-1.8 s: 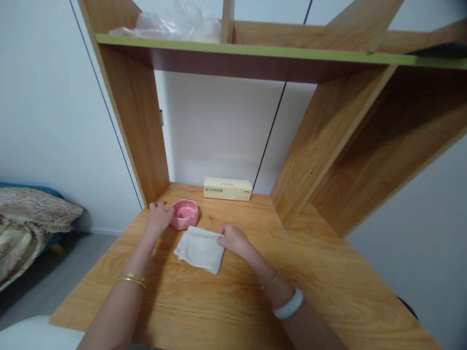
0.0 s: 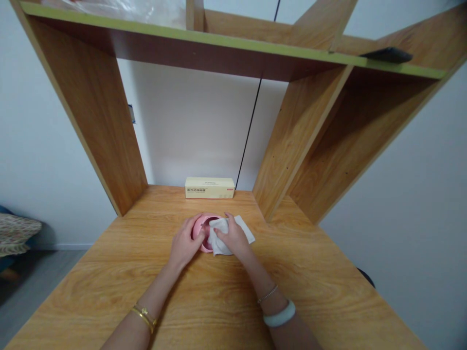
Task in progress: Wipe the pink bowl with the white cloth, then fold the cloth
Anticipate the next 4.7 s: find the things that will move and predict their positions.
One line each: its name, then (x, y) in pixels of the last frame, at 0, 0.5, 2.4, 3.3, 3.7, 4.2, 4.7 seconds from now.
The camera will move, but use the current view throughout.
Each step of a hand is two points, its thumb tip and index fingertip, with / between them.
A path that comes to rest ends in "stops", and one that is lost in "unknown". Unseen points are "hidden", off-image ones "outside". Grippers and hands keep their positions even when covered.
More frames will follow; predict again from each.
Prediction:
pink faceted bowl: (205, 231) (208, 227) hidden (210, 227) (212, 221) (214, 217) (214, 217)
left hand: (203, 230)/(202, 215) (213, 236)/(198, 212) unknown
right hand: (218, 229)/(224, 213) (224, 227)/(224, 216) (227, 222)/(233, 209) stops

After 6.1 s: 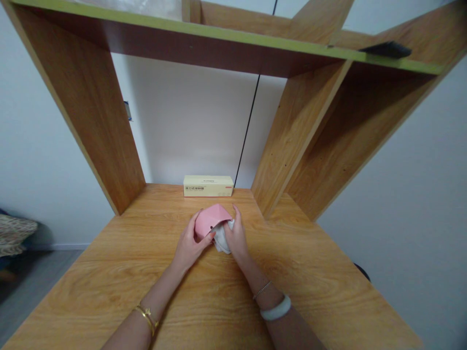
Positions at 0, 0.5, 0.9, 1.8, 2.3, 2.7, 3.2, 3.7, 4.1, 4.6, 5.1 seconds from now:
pink faceted bowl: (211, 220) (213, 217) (206, 220) (214, 215) (199, 214) (185, 209) (198, 208) (252, 217) stops
white cloth: (223, 238) (221, 240) (221, 237) (218, 239) (216, 240) (215, 246) (215, 246) (215, 246) (217, 244) (212, 242) (232, 239)
left hand: (211, 234)/(202, 213) (218, 239)/(207, 222) (210, 230)/(201, 215) (214, 236)/(205, 220) (200, 222)/(193, 223) (179, 214)/(185, 221) (192, 221)/(193, 221) (200, 224)/(203, 223) (198, 229)/(202, 226) (201, 234)/(201, 229) (202, 240)/(205, 227)

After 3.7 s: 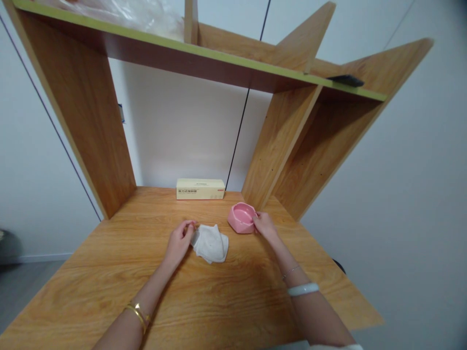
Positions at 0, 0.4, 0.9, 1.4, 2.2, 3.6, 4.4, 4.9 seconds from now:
white cloth: (210, 243) (211, 243) (206, 241) (225, 238) (234, 266) (235, 264) (239, 265) (243, 263)
left hand: (193, 225)/(197, 224) (191, 230)/(196, 228) (194, 236)/(194, 231) (196, 241)/(198, 228) (202, 244)/(205, 231) (197, 240)/(196, 239) (205, 250)/(197, 253) (209, 229)/(203, 230)
right hand: (254, 217)/(249, 220) (251, 218)/(250, 219) (207, 256)/(209, 248) (245, 237)/(247, 239) (275, 271)/(278, 277) (274, 263)/(281, 263) (279, 263)/(280, 275) (290, 261)/(287, 267)

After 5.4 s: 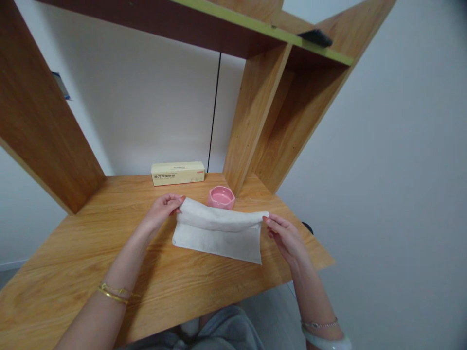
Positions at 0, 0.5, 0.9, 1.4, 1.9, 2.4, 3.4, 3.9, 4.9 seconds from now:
white cloth: (219, 230) (221, 231) (221, 233) (221, 237) (221, 238) (222, 238) (208, 242) (202, 243) (238, 229)
left hand: (187, 200)/(183, 203) (184, 205)/(179, 200) (184, 211)/(180, 204) (184, 228)/(183, 217) (184, 229)/(185, 220) (193, 237)/(200, 231) (200, 246)/(205, 241) (188, 234)/(184, 247) (176, 213)/(174, 220)
right hand: (264, 220)/(262, 218) (266, 221)/(263, 222) (265, 224)/(269, 229) (259, 244)/(267, 245) (255, 245)/(264, 249) (257, 248)/(262, 248) (214, 225)/(213, 217) (205, 234)/(207, 221) (185, 219)/(182, 210)

